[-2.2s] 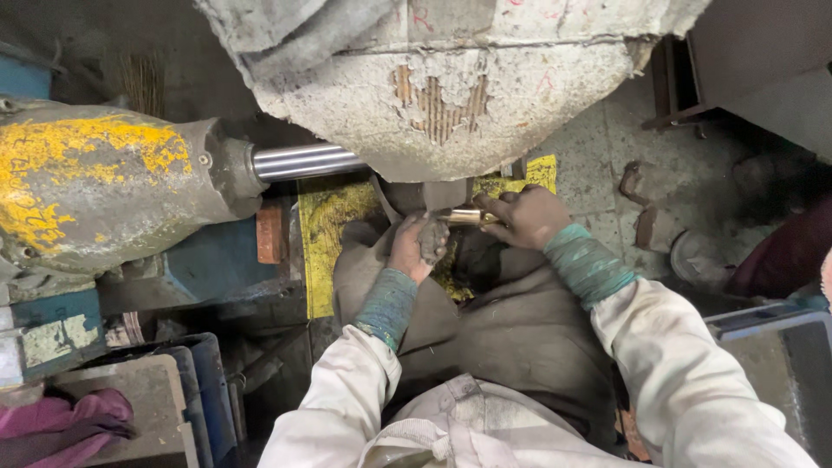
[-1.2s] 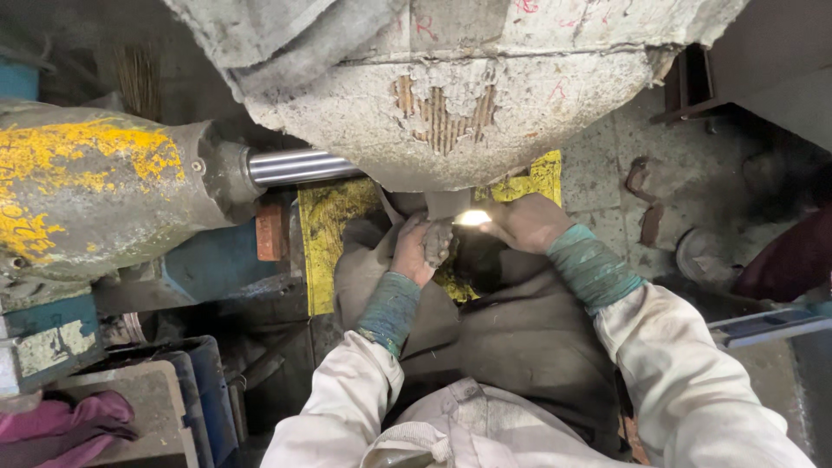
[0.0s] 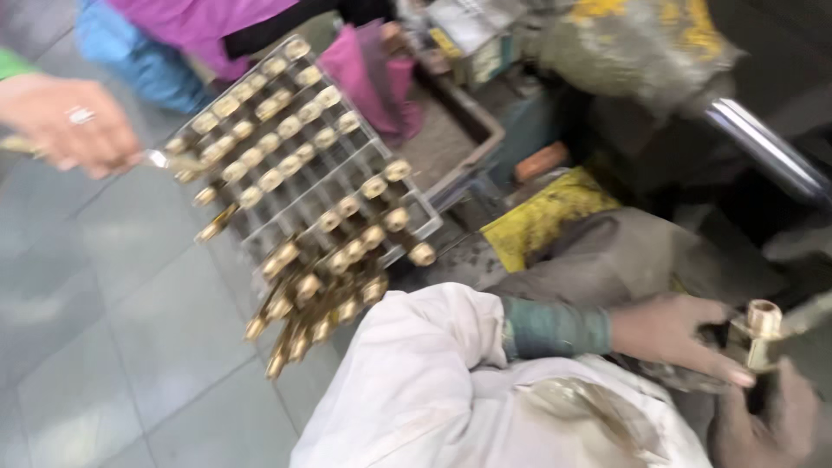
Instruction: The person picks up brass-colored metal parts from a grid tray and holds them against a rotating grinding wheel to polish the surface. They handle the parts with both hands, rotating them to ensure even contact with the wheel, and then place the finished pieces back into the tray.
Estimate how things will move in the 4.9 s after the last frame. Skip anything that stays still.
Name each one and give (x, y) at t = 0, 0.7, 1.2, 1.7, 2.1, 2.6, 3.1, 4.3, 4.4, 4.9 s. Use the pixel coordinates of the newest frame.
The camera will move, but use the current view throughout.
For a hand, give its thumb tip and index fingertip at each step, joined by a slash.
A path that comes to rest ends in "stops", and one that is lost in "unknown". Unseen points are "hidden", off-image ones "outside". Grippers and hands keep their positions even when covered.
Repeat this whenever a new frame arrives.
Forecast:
brass faucet part: (759, 335) (607, 411) (233, 274) (202, 269) (236, 269) (240, 263) (240, 263) hidden hidden hidden
brass faucet part: (273, 266) (273, 266) (273, 266) (273, 266) (273, 266) (273, 266) (274, 275) (200, 304) (208, 312) (628, 346)
left hand: (731, 378)/(731, 343) (610, 439)/(640, 396) (272, 288)/(237, 266) (228, 271)/(200, 258) (249, 271)/(231, 256) (243, 276)/(229, 254) (279, 303)/(261, 289) (177, 326)/(153, 332) (182, 343)/(156, 344) (611, 300)/(647, 276)
right hand: (732, 376)/(748, 352) (616, 366)/(622, 336) (596, 309)/(604, 279) (610, 314)/(617, 291) (632, 331)/(636, 310) (620, 334)/(625, 313) (652, 329)/(657, 313) (651, 327)/(657, 317) (645, 336)/(659, 319) (621, 408)/(649, 358)

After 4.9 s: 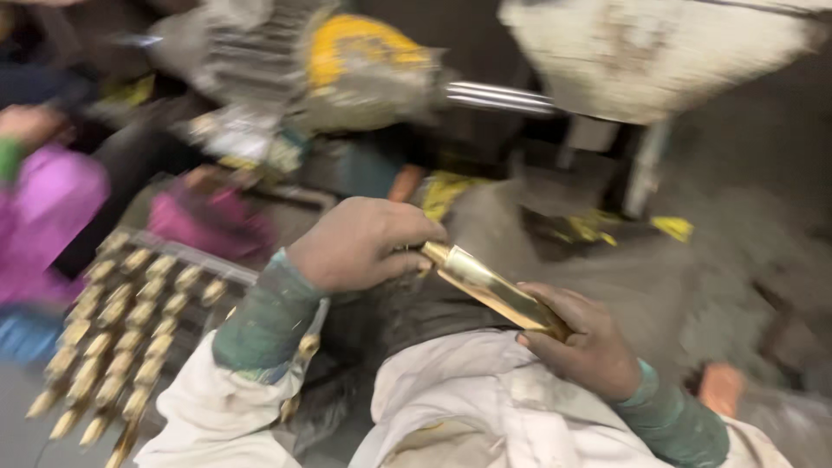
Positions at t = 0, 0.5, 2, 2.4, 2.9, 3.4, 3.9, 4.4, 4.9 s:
brass faucet part: (494, 290) (617, 267) (592, 224) (586, 217) (582, 226) (580, 228) (583, 223) (584, 217) (586, 224)
left hand: (426, 269)/(439, 234) (480, 229)/(473, 210) (551, 213)/(565, 216) (543, 212)/(548, 214) (541, 217)/(544, 218) (539, 220)/(544, 222) (551, 211)/(559, 214) stops
right hand: (523, 341)/(519, 287) (611, 313)/(639, 282) (615, 240)/(616, 216) (611, 226)/(607, 202) (595, 235)/(600, 215) (595, 234)/(603, 230) (603, 234)/(609, 217) (603, 229)/(605, 207) (604, 227)/(602, 225)

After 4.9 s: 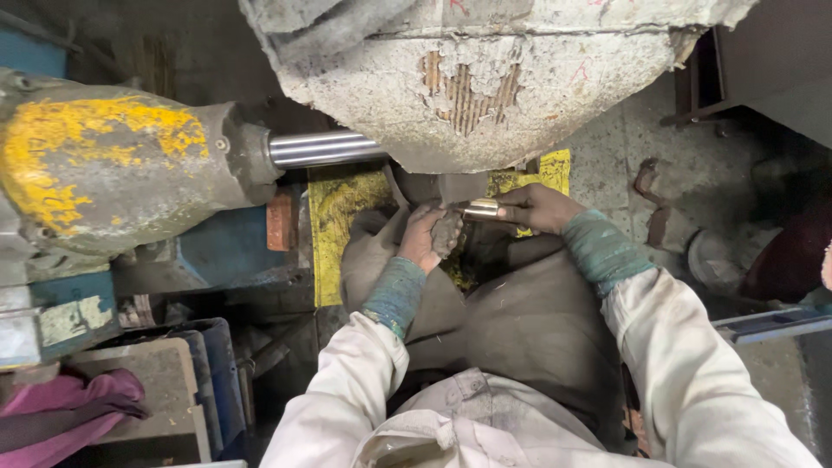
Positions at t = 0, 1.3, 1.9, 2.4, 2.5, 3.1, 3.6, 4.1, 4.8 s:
brass faucet part: (481, 209) outside outside outside stops
brass faucet part: hidden outside outside outside outside outside outside outside (499, 345)
left hand: (442, 210)/(446, 207) outside outside outside outside outside outside outside (385, 300)/(367, 275)
right hand: (501, 214)/(496, 205) (338, 439)/(310, 416) (406, 334)/(396, 315) (424, 304)/(417, 286) (431, 295)/(423, 276) (442, 296)/(434, 279) (438, 273)/(436, 258) outside (522, 391)/(531, 345)

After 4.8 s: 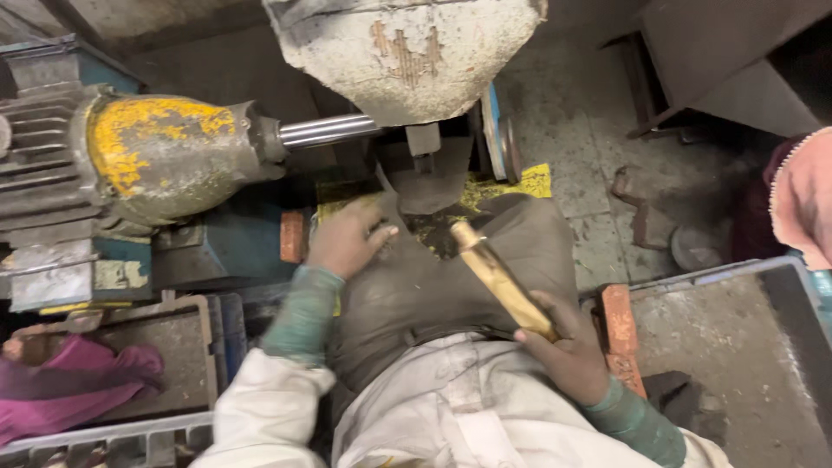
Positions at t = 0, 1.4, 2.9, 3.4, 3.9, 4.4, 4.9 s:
brass faucet part: (502, 282) (494, 242) hidden hidden (468, 232) (487, 258) (482, 242)
small dirty gray rag: hidden hidden hidden (300, 324) (382, 270) (397, 249) (378, 217)
left hand: (406, 241)/(393, 222) (412, 268)/(403, 252) outside (322, 337)/(289, 297) (394, 269)/(396, 258) (401, 241)/(414, 226) (386, 209)/(395, 194)
right hand: (522, 335)/(533, 296) (501, 267)/(503, 243) unknown

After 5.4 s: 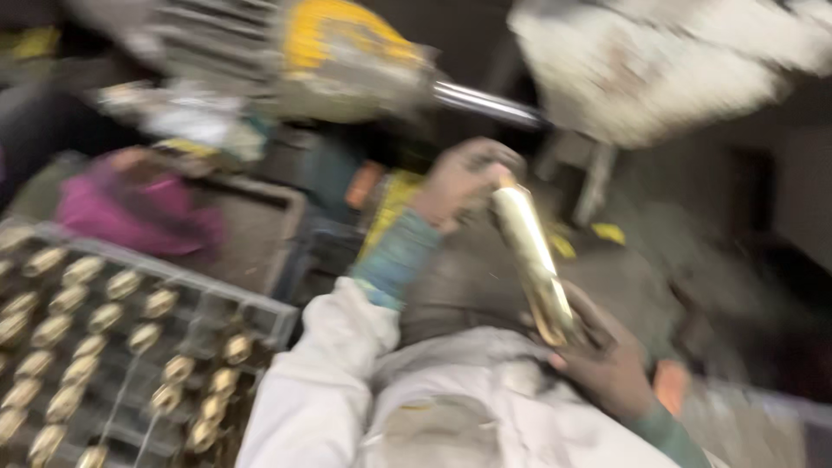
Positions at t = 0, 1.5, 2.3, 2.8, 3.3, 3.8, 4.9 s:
brass faucet part: (533, 260) (573, 262) (550, 189) (553, 199) stops
small dirty gray rag: (491, 166) (522, 221) (506, 204) stops
left hand: (503, 175)/(513, 165) (535, 193)/(560, 201) (513, 181)/(519, 188) (514, 189)/(516, 190) (515, 184)/(516, 187) stops
right hand: (557, 364)/(559, 293) (570, 311)/(603, 270) (574, 202)/(573, 180) (565, 204)/(567, 190) (566, 206)/(572, 190) (564, 208)/(573, 190) (561, 218)/(567, 193)

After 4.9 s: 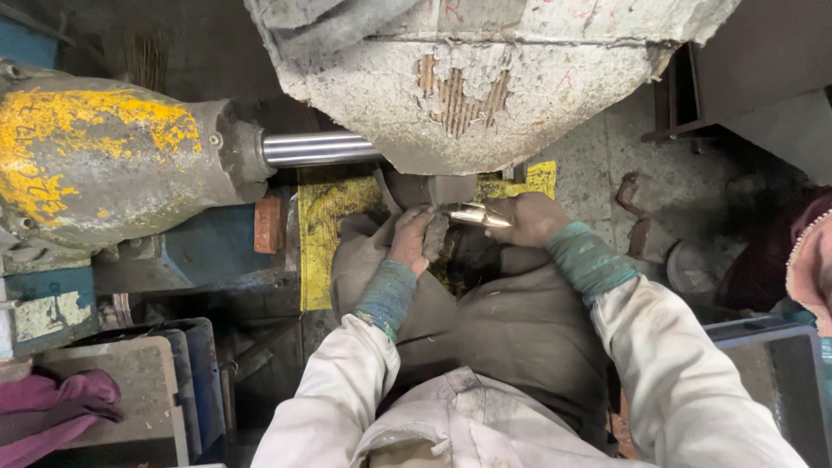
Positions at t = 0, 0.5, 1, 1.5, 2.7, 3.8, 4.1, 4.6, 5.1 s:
brass faucet part: (478, 216) (469, 215) (469, 218) (501, 258) outside outside outside outside hidden
small dirty gray rag: (435, 235) (435, 236) (433, 241) (423, 257) hidden hidden hidden hidden hidden
left hand: (432, 210)/(435, 212) (430, 211)/(434, 213) (429, 217)/(432, 218) (410, 229)/(426, 229) outside outside outside outside outside
right hand: (492, 236)/(487, 202) (485, 229)/(488, 201) (483, 221)/(495, 229) (500, 244)/(504, 268) outside (403, 404)/(392, 383) (407, 400)/(398, 378) (426, 394)/(420, 370) (431, 372)/(428, 350)

